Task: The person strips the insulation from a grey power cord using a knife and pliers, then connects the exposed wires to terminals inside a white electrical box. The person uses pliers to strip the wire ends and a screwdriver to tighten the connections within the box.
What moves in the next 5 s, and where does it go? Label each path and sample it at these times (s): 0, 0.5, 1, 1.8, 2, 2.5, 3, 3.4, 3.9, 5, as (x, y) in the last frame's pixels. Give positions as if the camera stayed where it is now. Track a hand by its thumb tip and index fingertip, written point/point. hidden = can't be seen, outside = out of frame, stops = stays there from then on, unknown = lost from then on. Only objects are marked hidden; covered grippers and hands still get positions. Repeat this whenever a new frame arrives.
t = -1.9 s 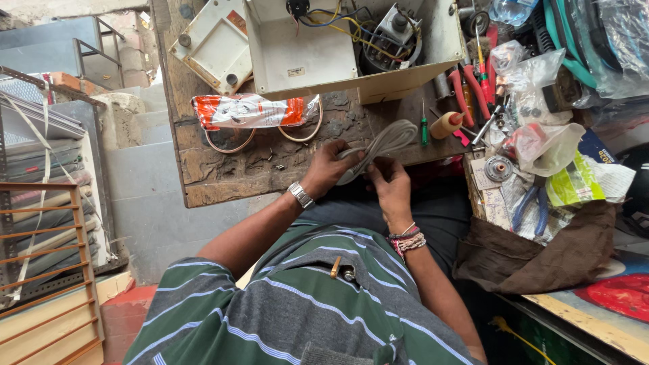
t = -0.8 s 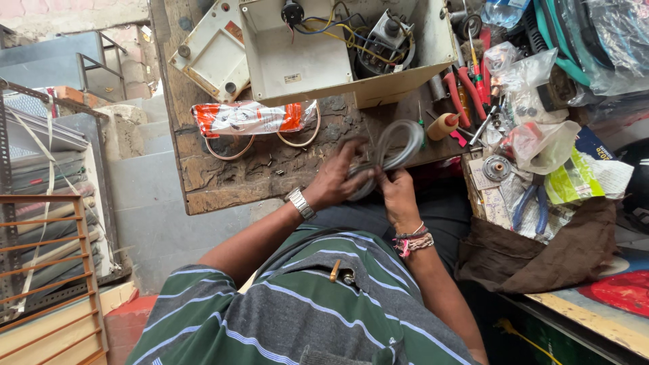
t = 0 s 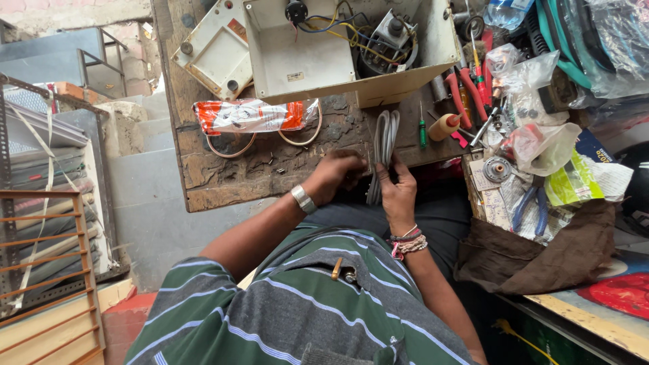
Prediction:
grey power cord: (383, 154) (374, 168) (374, 161) (377, 164) (375, 162) (379, 162) (379, 165) (374, 163) (376, 165) (383, 162)
left hand: (363, 160)/(364, 166) (364, 177)/(370, 164) (360, 168)/(359, 174) (369, 178)/(370, 170) (361, 167)/(362, 177) (360, 165)/(369, 178) (361, 180)/(368, 178) (357, 163)/(362, 181) (367, 179)/(364, 176) (366, 175)/(364, 182)
right hand: (378, 166)/(386, 148) (380, 166)/(371, 160) (367, 181)/(375, 155) (375, 178)/(378, 156) (371, 179)/(378, 154) (376, 178)/(382, 153) (376, 179)/(382, 155) (371, 182)/(378, 157) (374, 180)/(377, 157) (377, 175)/(384, 153)

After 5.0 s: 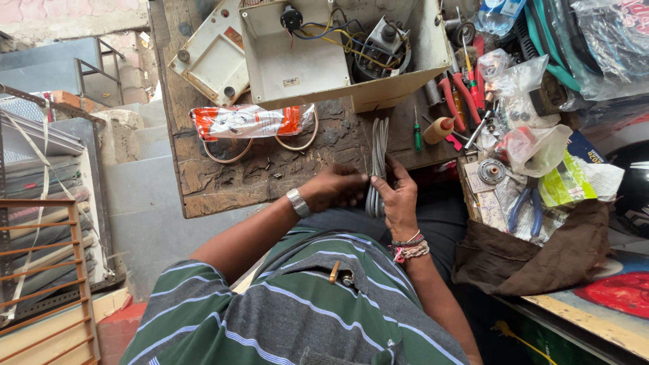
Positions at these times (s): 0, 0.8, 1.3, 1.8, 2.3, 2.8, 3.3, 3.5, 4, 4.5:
grey power cord: (378, 164) (364, 171) (378, 164) (380, 161) (381, 165) (365, 168) (370, 175) (369, 175) (377, 163) (379, 149)
left hand: (362, 178)/(361, 185) (356, 181)/(360, 173) (358, 181)/(358, 178) (354, 160)/(348, 159) (361, 175)/(356, 167) (355, 177)/(357, 181) (357, 189)/(360, 182) (358, 181)/(366, 168) (368, 200)/(370, 189) (372, 174)/(370, 148)
right hand: (373, 178)/(380, 156) (361, 190)/(366, 166) (371, 178)/(382, 156) (381, 174)/(383, 155) (377, 175)/(383, 158) (364, 185)/(368, 164) (372, 179)/(370, 164) (372, 180)/(370, 166) (370, 177)/(383, 158) (380, 156)/(381, 144)

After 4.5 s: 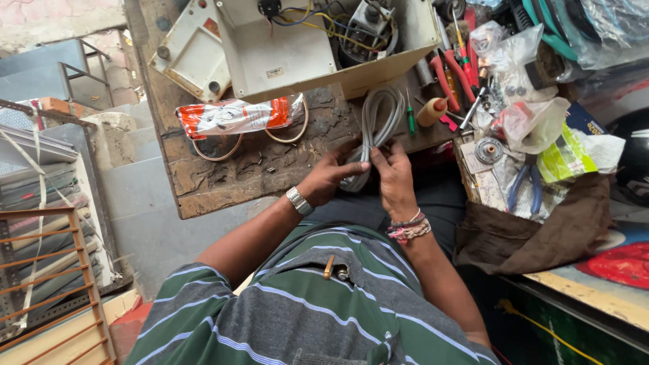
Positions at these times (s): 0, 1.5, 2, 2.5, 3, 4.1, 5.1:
grey power cord: (371, 140) (370, 139) (356, 140) (354, 146) (369, 153) (336, 118) (303, 189)
left hand: (365, 166)/(363, 139) (358, 164)/(355, 133) (339, 162)/(339, 137) (335, 168)/(337, 146) (347, 156)/(351, 151) (34, 88)/(47, 81) (178, 22)/(179, 27)
right hand: (373, 146)/(373, 134) (375, 155)/(370, 154) (401, 148)/(398, 147) (536, 77)/(529, 76) (371, 165)/(369, 157) (564, 184)/(552, 181) (408, 181)/(400, 180)

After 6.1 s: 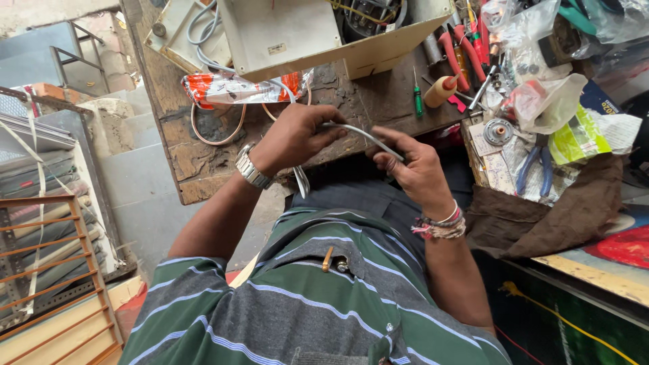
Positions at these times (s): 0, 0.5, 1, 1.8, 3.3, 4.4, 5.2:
grey power cord: (314, 127) (262, 154) (266, 147) (316, 135) (304, 111) (270, 103) (270, 107)
pink utility knife: (456, 103) (456, 103) (456, 103) (456, 103) (418, 146) (390, 118) hidden
left hand: (343, 132)/(342, 124) (193, 73)/(202, 66) (189, 14)/outside (288, 84)/(274, 63) (326, 85)/(328, 93) (325, 100)/(323, 95) (336, 96)/(332, 90)
right hand: (381, 155)/(378, 128) (388, 204)/(362, 197) (382, 139)/(381, 138) (397, 123)/(397, 117) (417, 148)/(420, 135) (391, 122)/(391, 119) (363, 108)/(358, 100)

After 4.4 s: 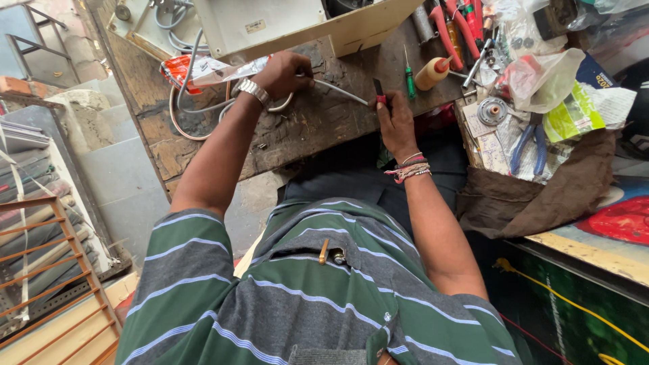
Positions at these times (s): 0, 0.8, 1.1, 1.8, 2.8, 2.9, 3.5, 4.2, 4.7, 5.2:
left hand: (311, 80)/(309, 75) (323, 75)/(319, 69) (322, 76)/(318, 69) (323, 75)/(319, 69) (318, 74)/(305, 72) (318, 74)/(306, 71) (318, 76)/(308, 72) (319, 78)/(306, 76) (321, 77)/(305, 74) (328, 79)/(305, 78)
right hand: (381, 101)/(382, 99) (352, 87)/(346, 79) (341, 81)/(335, 77) (336, 81)/(337, 83) (338, 82)/(337, 71) (338, 82)/(334, 72) (335, 83)/(327, 76) (334, 81)/(337, 82) (342, 87)/(338, 82) (346, 93)/(341, 88)

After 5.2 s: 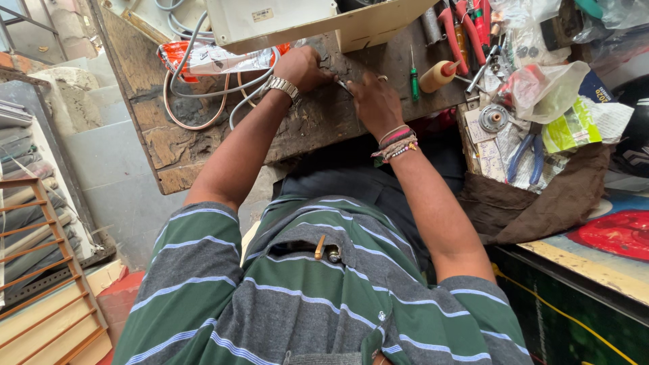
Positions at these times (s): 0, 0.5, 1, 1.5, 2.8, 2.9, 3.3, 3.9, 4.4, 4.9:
left hand: (336, 79)/(312, 76) (336, 82)/(308, 85) (334, 84)/(302, 77) (335, 82)/(304, 73) (348, 87)/(311, 81) (349, 87)/(311, 82) (349, 87)/(310, 82) (350, 86)/(324, 83) (342, 73)/(328, 67) (337, 73)/(324, 66)
right hand: (354, 94)/(349, 89) (350, 95)/(346, 91) (352, 96)/(347, 90) (362, 102)/(355, 93) (369, 106)/(361, 94) (369, 107)/(362, 95) (372, 110)/(365, 99) (382, 116)/(374, 103) (369, 101)/(363, 90) (360, 95)/(351, 83)

